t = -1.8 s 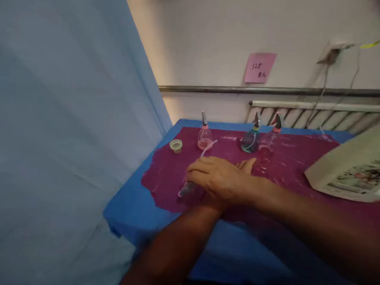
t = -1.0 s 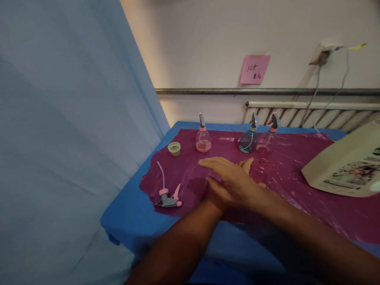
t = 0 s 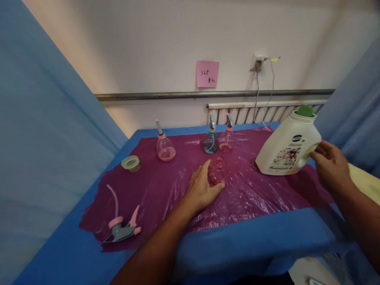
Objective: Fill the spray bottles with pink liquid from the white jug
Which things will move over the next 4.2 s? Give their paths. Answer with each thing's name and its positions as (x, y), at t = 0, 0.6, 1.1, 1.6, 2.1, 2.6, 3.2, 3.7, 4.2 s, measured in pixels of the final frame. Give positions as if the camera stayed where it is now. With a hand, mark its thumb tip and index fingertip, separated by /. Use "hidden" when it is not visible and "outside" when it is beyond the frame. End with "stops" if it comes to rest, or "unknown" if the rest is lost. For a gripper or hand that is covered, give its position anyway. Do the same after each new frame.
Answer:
white jug with green spout: (289, 146) (291, 146) (294, 146) (279, 159) (279, 155) (281, 152) (281, 151) (283, 150) (284, 149)

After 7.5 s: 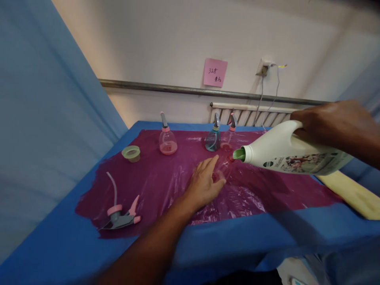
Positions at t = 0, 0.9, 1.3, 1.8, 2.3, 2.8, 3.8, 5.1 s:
white jug with green spout: (291, 150) (291, 150) (291, 150) (292, 150) (292, 150) (292, 149) (292, 149) (279, 158)
right hand: (294, 130)/(297, 130) (295, 129)/(298, 129) (294, 130)/(297, 129) (295, 129)/(298, 129) (294, 129)/(296, 129) (296, 130)/(297, 129) (297, 130)/(298, 129) (290, 141)/(288, 138)

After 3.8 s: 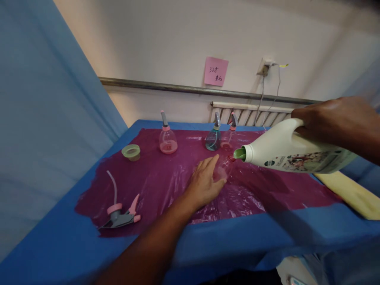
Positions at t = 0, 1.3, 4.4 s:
grey and pink spray head: (120, 219) (120, 219) (171, 149)
white jug with green spout: (293, 149) (279, 157) (291, 143)
left hand: (222, 178)/(218, 155) (223, 178)/(216, 154) (218, 175)/(215, 168)
right hand: (298, 129)/(299, 128) (290, 140)/(288, 137) (177, 153)/(171, 146)

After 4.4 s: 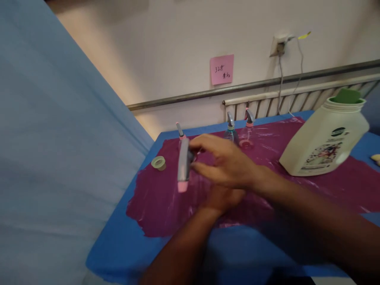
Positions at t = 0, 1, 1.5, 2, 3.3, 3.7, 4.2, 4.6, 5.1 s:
grey and pink spray head: (184, 162) (243, 143) (249, 147) (246, 152) (242, 152) stops
left hand: (240, 175)/(235, 167) (247, 182)/(235, 157) (247, 182)/(234, 156) (250, 181)/(237, 157) (246, 181)/(239, 153) (247, 182)/(239, 152) (248, 180)/(243, 154) (247, 181)/(241, 153) (247, 181)/(237, 152)
right hand: (191, 164)/(185, 159) (238, 152)/(238, 144) (244, 159)/(241, 149) (244, 162)/(239, 154) (246, 158)/(245, 141) (245, 159)/(242, 138) (237, 163)/(240, 142) (245, 157)/(241, 140) (237, 161)/(240, 141)

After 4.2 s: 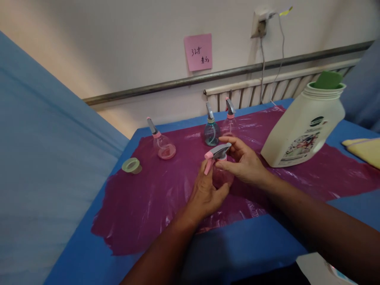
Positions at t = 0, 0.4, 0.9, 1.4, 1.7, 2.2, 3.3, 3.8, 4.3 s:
right hand: (215, 166)/(219, 141) (223, 159)/(220, 138) (216, 163)/(219, 140) (219, 161)/(219, 141) (218, 164)/(219, 140) (216, 164)/(220, 140) (222, 161)/(221, 137) (222, 164)/(220, 140) (221, 165)/(221, 144)

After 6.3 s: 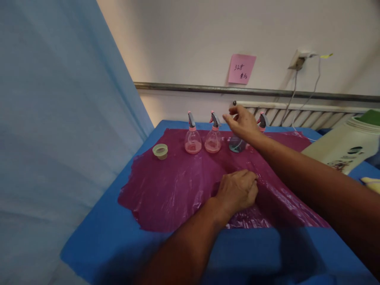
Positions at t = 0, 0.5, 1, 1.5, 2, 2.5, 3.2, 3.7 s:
teal spray bottle: (237, 142) (237, 139) (245, 162) (243, 169) stops
left hand: (253, 184)/(255, 185) (246, 176)/(251, 175) (250, 173)/(239, 150) (254, 179)/(248, 158) (253, 179)/(248, 157) (254, 179)/(249, 158) (254, 179)/(249, 158) (254, 179)/(252, 158)
right hand: (225, 116)/(228, 112) (239, 127)/(241, 121) (251, 149)/(253, 136) (253, 160)/(258, 143) (253, 161)/(260, 139) (255, 162)/(261, 138) (255, 161)/(265, 136) (257, 163)/(264, 137)

